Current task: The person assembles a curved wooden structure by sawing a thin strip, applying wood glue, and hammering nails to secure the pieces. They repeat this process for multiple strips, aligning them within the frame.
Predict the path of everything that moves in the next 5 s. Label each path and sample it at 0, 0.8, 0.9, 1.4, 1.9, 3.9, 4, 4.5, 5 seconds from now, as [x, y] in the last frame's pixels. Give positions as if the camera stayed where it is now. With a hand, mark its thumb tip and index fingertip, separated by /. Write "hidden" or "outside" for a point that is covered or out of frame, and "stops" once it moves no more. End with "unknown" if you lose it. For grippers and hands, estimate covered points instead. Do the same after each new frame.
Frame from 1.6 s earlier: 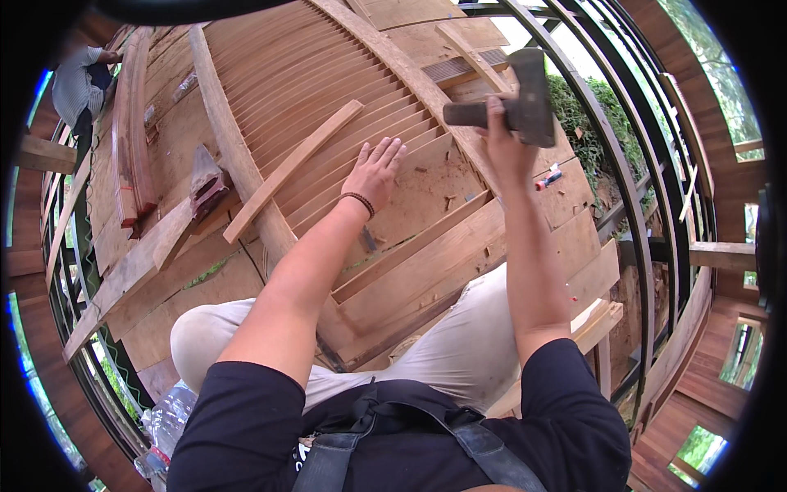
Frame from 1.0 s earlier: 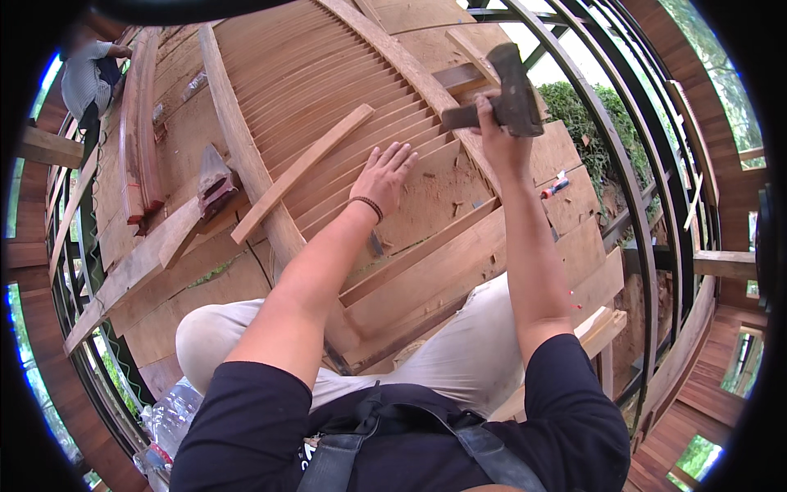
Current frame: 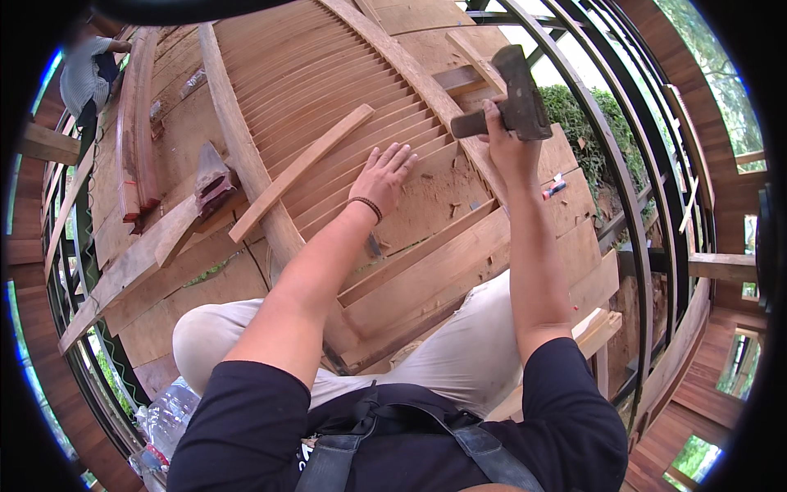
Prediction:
hatchet with dark handle: [508, 111] [524, 132] [507, 137] [517, 141] [546, 186] [522, 252] [526, 257] [600, 382] [575, 366]
left hand: [395, 180]/[413, 154] [391, 181]/[413, 155] [394, 182]/[416, 155] [404, 188]/[414, 157] [392, 189]/[415, 156] [348, 273]/[332, 274] [349, 272]/[334, 273] [376, 220]/[375, 197] [364, 208]/[384, 179]
right hand: [486, 107]/[488, 107] [500, 124]/[501, 124] [489, 135]/[492, 133] [498, 137]/[499, 137] [539, 166]/[536, 167] [518, 242]/[524, 222] [524, 246]/[529, 226] [613, 368]/[632, 353] [552, 374]/[562, 374]

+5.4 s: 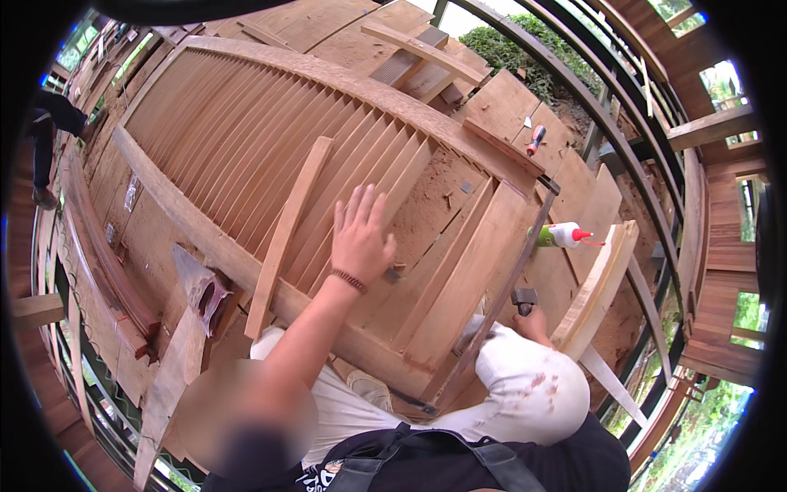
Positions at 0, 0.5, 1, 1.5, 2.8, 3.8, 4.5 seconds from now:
left hand: [387, 232]/[381, 191] [417, 149]/[413, 136] [421, 160]/[422, 147] [372, 241]/[370, 199] [378, 235]/[380, 193] [418, 326]/[394, 342] [420, 325]/[394, 342]
right hand: [515, 316]/[526, 311] [501, 323]/[513, 317] [500, 323]/[512, 315] [522, 311]/[531, 309] [403, 159]/[410, 167] stops

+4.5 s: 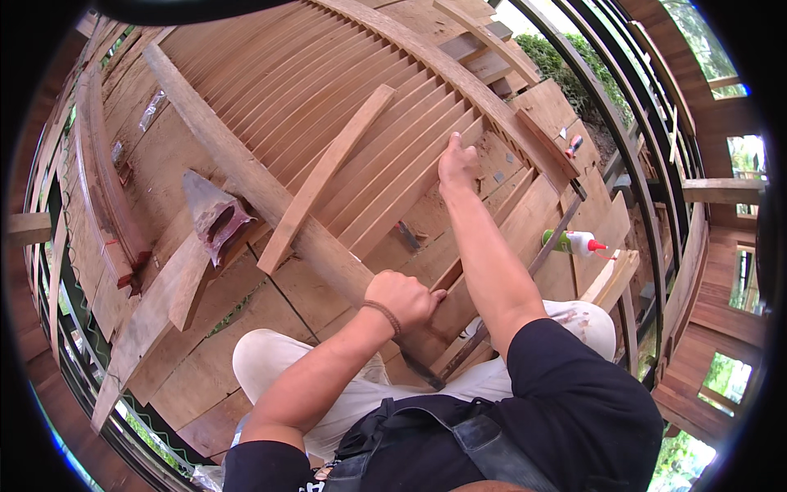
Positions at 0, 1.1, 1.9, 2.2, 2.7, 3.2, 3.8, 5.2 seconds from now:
left hand: [442, 296]/[410, 309] [439, 300]/[405, 312] [438, 302]/[404, 312] [442, 301]/[406, 311] [441, 299]/[406, 307] [433, 304]/[399, 310] [383, 232]/[396, 183] [482, 96]/[468, 96]
right hand: [455, 132]/[454, 146] [436, 147]/[435, 162] [433, 149]/[430, 166] [437, 147]/[432, 164] [430, 144]/[430, 162] [430, 154]/[430, 169] [451, 129]/[457, 144] [446, 131]/[441, 153]

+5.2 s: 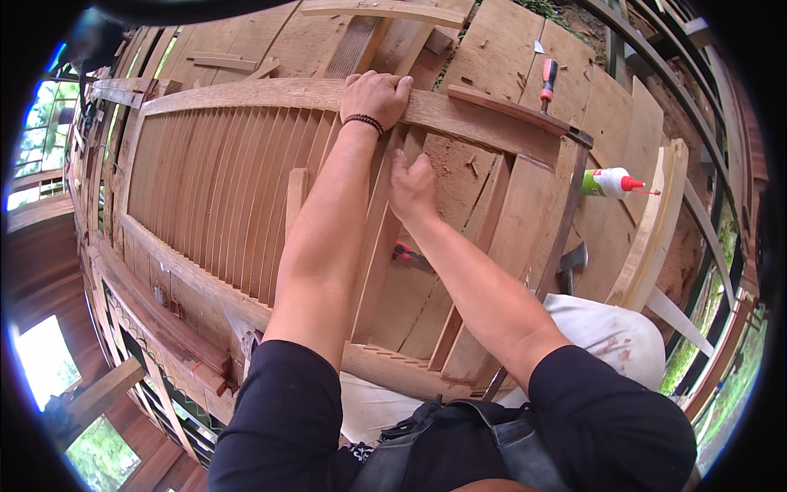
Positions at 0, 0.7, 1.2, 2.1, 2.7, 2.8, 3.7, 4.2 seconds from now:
left hand: [407, 80]/[397, 85] [397, 77]/[388, 84] [401, 79]/[392, 87] [406, 80]/[400, 83] [388, 271]/[364, 246] [400, 282]/[374, 253] [293, 312]/[296, 297] [290, 309]/[295, 298]
right hand: [391, 149]/[405, 169] [391, 152]/[403, 168] [391, 153]/[403, 170] [394, 152]/[409, 167] [448, 109]/[442, 82] [441, 107]/[432, 77] [396, 287]/[378, 279] [402, 341]/[372, 335]

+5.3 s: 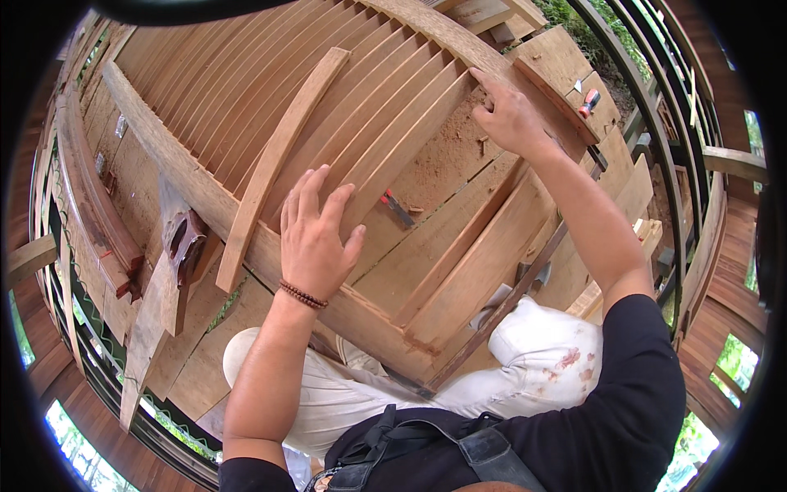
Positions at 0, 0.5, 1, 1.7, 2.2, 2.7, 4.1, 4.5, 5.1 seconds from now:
hatchet with dark handle: [534, 276] [534, 276] [534, 276] [534, 276] [534, 276] [534, 276] [534, 276] [534, 276] [523, 290]
left hand: [353, 230]/[347, 189] [351, 226]/[347, 188] [344, 212]/[341, 177] [355, 216]/[370, 165] [365, 215]/[377, 165] [295, 296]/[295, 287] [302, 264]/[318, 260] [307, 259]/[325, 258] [269, 255]/[284, 246]
right hand: [480, 109]/[477, 77] [477, 113]/[476, 85] [545, 133]/[545, 122] [586, 200]/[587, 189] [457, 171]/[449, 151] [356, 241]/[344, 230] [443, 193]/[446, 182] [447, 178]/[446, 171] [508, 298]/[525, 290]

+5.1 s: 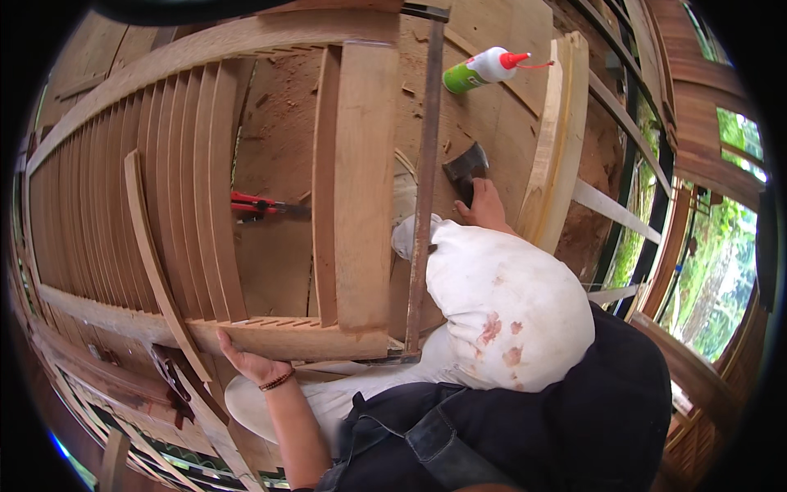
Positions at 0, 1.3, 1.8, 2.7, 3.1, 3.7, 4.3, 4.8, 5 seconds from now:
hatchet with dark handle: [471, 184] [268, 291] [271, 294] [282, 318] [283, 325] [280, 287] [345, 174] [484, 165] [466, 167]
left hand: [216, 334]/[228, 312] [221, 314]/[247, 294] [217, 317]/[245, 294] [227, 310]/[250, 291] [230, 307]/[251, 288] [221, 316]/[248, 292] [227, 309]/[247, 301] [227, 317]/[207, 313] [230, 169]/[177, 142]
right hand: [461, 202]/[473, 182] [273, 319]/[280, 286] [269, 322]/[267, 299] [283, 343]/[279, 314] [286, 353]/[280, 324] [275, 323]/[283, 297] [430, 166]/[390, 114] [482, 182]/[491, 169] [462, 182]/[471, 165]

